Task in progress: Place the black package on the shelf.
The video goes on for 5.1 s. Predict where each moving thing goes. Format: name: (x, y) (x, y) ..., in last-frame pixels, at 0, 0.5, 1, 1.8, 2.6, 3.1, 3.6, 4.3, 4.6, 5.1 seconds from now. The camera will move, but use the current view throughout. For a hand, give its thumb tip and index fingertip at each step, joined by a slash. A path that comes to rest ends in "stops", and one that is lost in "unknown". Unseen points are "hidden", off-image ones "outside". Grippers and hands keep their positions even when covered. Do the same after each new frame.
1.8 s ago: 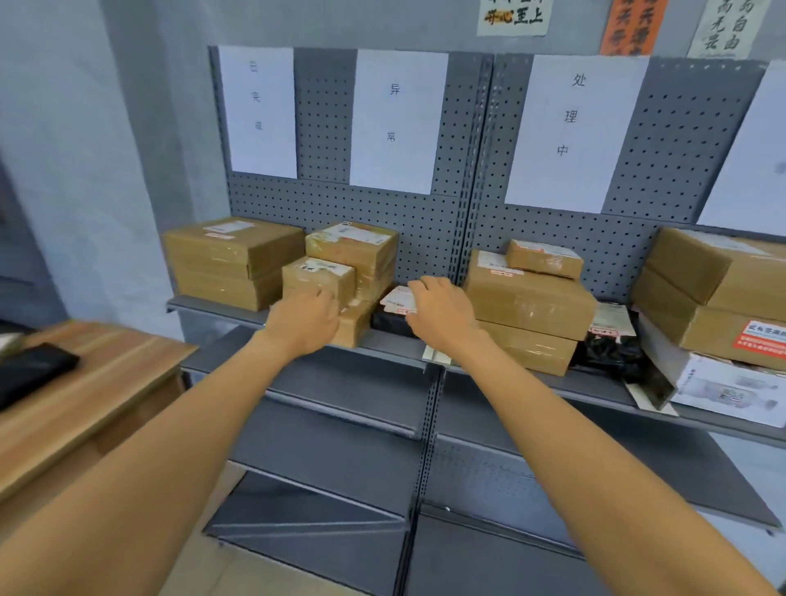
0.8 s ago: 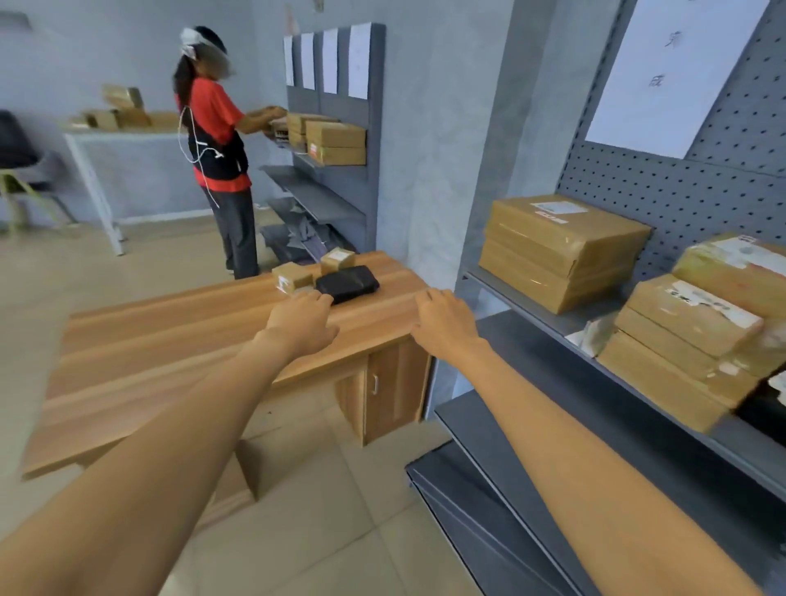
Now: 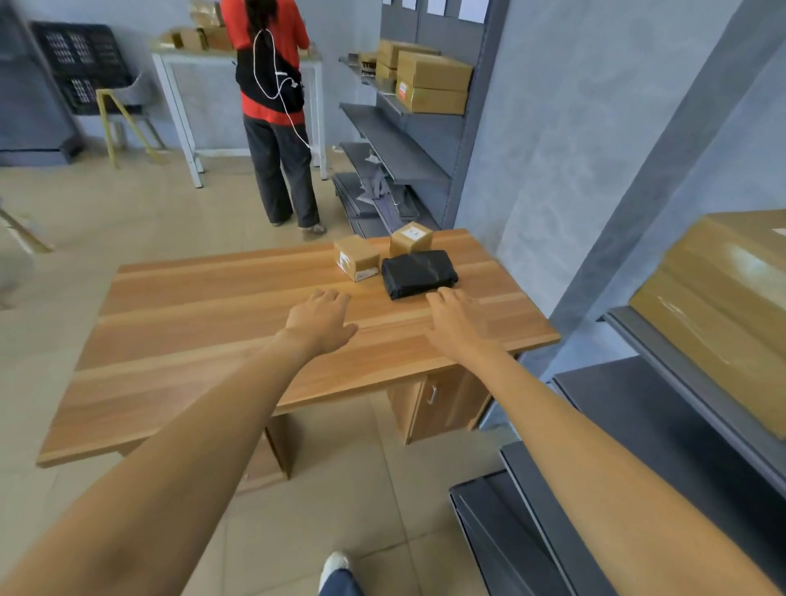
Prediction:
black plastic mailer package: (419, 273) (419, 273) (419, 273) (419, 273) (421, 257) (417, 246) (415, 208) (420, 230) (418, 231) (421, 215)
left hand: (356, 322)/(346, 296) (348, 253)/(341, 238) (350, 270)/(344, 256) (376, 278)/(369, 270) (388, 232)/(383, 223) (411, 212)/(416, 197) (398, 180)/(390, 181) (424, 195)/(422, 197) (424, 199)/(421, 200) (419, 181)/(416, 187)
right hand: (430, 319)/(429, 301) (409, 257)/(414, 236) (414, 270)/(415, 254) (414, 292)/(409, 267) (429, 240)/(423, 247) (422, 215)/(415, 221) (441, 192)/(447, 190) (428, 189)/(429, 194) (431, 193)/(441, 188) (430, 196)/(430, 201)

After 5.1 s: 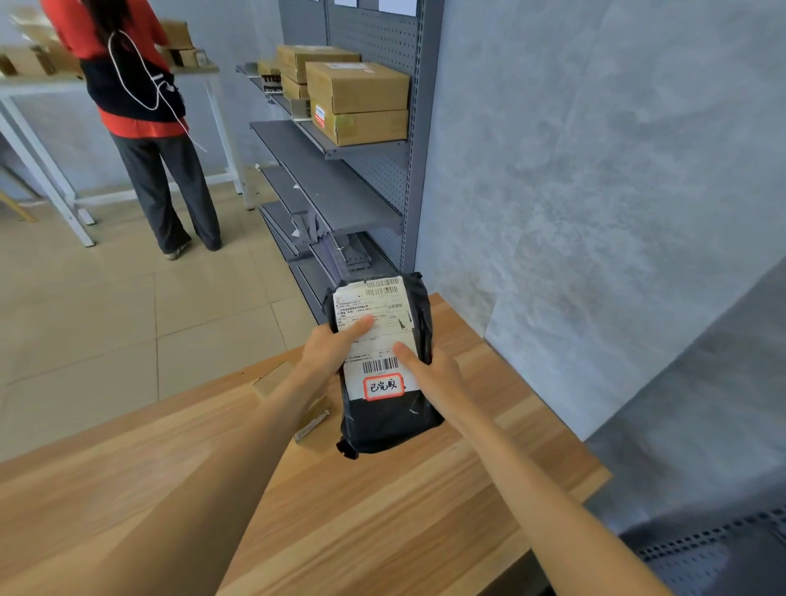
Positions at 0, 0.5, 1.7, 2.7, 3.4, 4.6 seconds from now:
black plastic mailer package: (382, 362) (422, 350) outside hidden hidden outside
left hand: (369, 318)/(365, 325) (357, 334)/(339, 312) outside unknown
right hand: (393, 346)/(395, 347) (433, 335)/(435, 335) outside unknown

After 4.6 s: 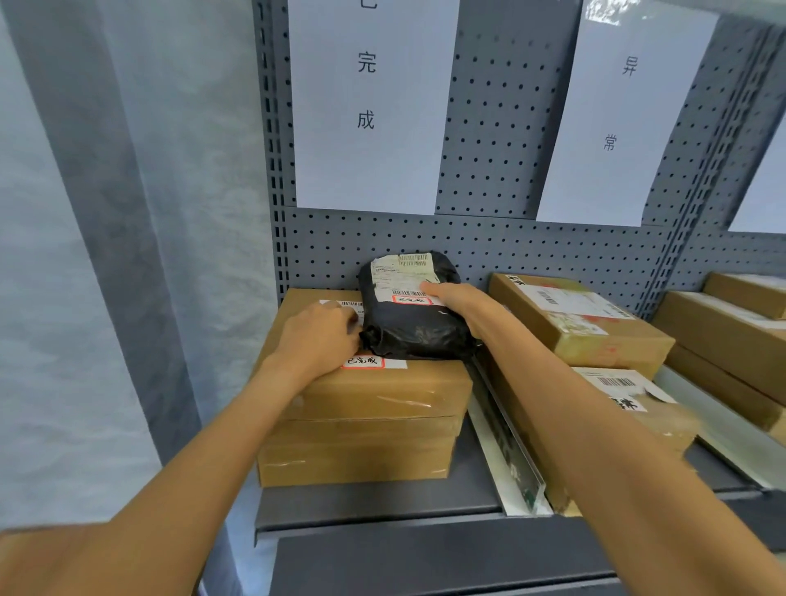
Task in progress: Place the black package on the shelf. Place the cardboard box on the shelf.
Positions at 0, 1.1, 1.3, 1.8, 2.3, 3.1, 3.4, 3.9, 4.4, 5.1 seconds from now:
left hand: (357, 321)/(353, 330) (304, 380)/(292, 360) (254, 494)/(236, 446) outside unknown
right hand: (418, 285)/(429, 297) (443, 351)/(451, 303) (416, 448)/(419, 377) outside outside outside outside outside outside unknown

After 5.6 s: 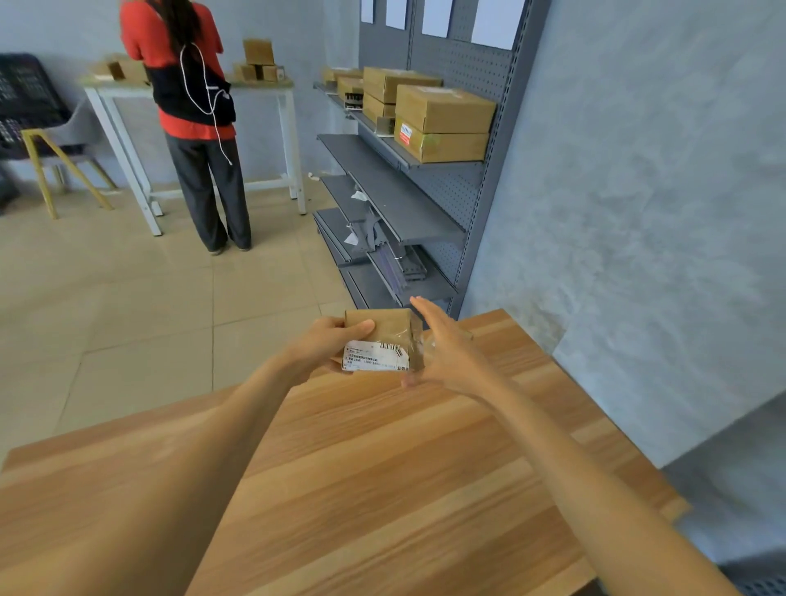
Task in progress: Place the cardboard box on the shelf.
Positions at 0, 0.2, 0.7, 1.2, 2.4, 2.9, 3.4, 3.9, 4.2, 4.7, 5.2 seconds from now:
small cardboard box with large white shipping label: (378, 340) (380, 338) (392, 341) (385, 317) outside hidden hidden hidden hidden hidden hidden
left hand: (374, 323)/(373, 336) (371, 312)/(370, 329) (389, 316)/(362, 288) (378, 281)/(379, 290) outside unknown
right hand: (398, 388)/(412, 298) (392, 375)/(404, 307) (403, 318)/(398, 318) (396, 313)/(395, 303) outside unknown

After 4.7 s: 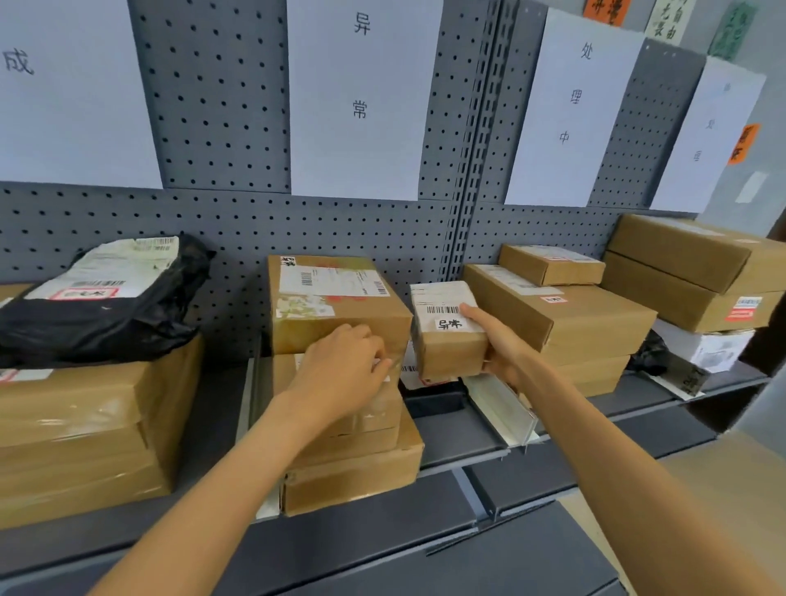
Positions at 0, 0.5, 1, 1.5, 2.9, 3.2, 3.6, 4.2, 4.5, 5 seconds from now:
small cardboard box with large white shipping label: (446, 329) (423, 327) (416, 331) (416, 332) (447, 363) (447, 363) hidden hidden hidden hidden
left hand: (392, 350)/(386, 350) (390, 351)/(385, 351) (390, 352)/(385, 351) (388, 350)/(381, 353) (206, 515)/(176, 453) outside unknown
right hand: (456, 308)/(452, 323) (425, 309)/(426, 321) (411, 308)/(424, 321) (417, 309)/(430, 321) (367, 444)/(368, 374) outside/(69, 515) unknown

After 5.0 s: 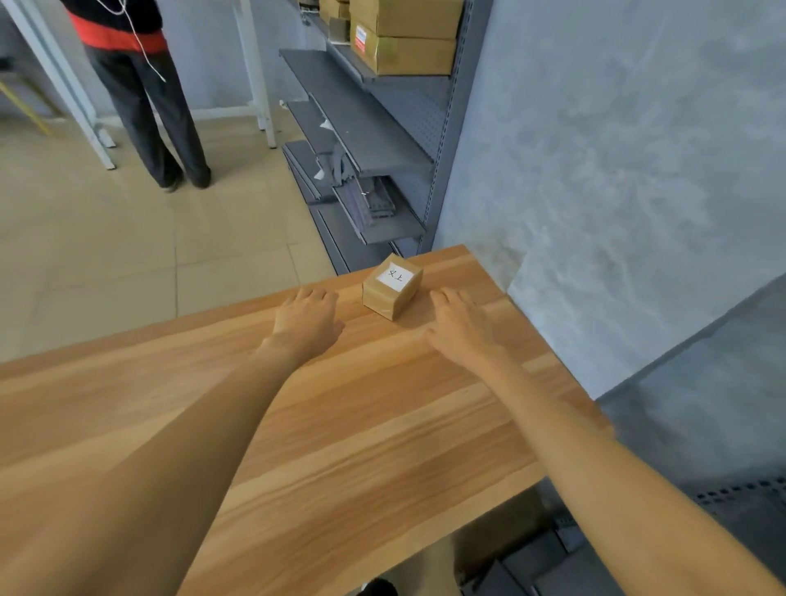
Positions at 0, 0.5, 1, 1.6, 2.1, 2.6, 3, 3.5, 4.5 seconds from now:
small cardboard box with handwritten note and red-bordered sticker: (392, 286) (392, 286) (392, 279) (396, 285) (395, 282) (383, 266) (369, 271) (386, 289) (404, 258)
left hand: (344, 316)/(333, 293) (332, 311)/(322, 293) (325, 316)/(320, 301) (325, 319)/(322, 302) (351, 299)/(340, 259) (394, 248)/(380, 243) (374, 259)/(367, 240) (369, 270)/(383, 242) (385, 235)/(379, 248)
right hand: (426, 325)/(433, 295) (382, 303)/(394, 280) (367, 301)/(386, 264) (379, 301)/(390, 264) (401, 274)/(401, 264) (370, 289)/(407, 245) (412, 242)/(418, 237) (407, 243)/(391, 262) (427, 248)/(424, 252)

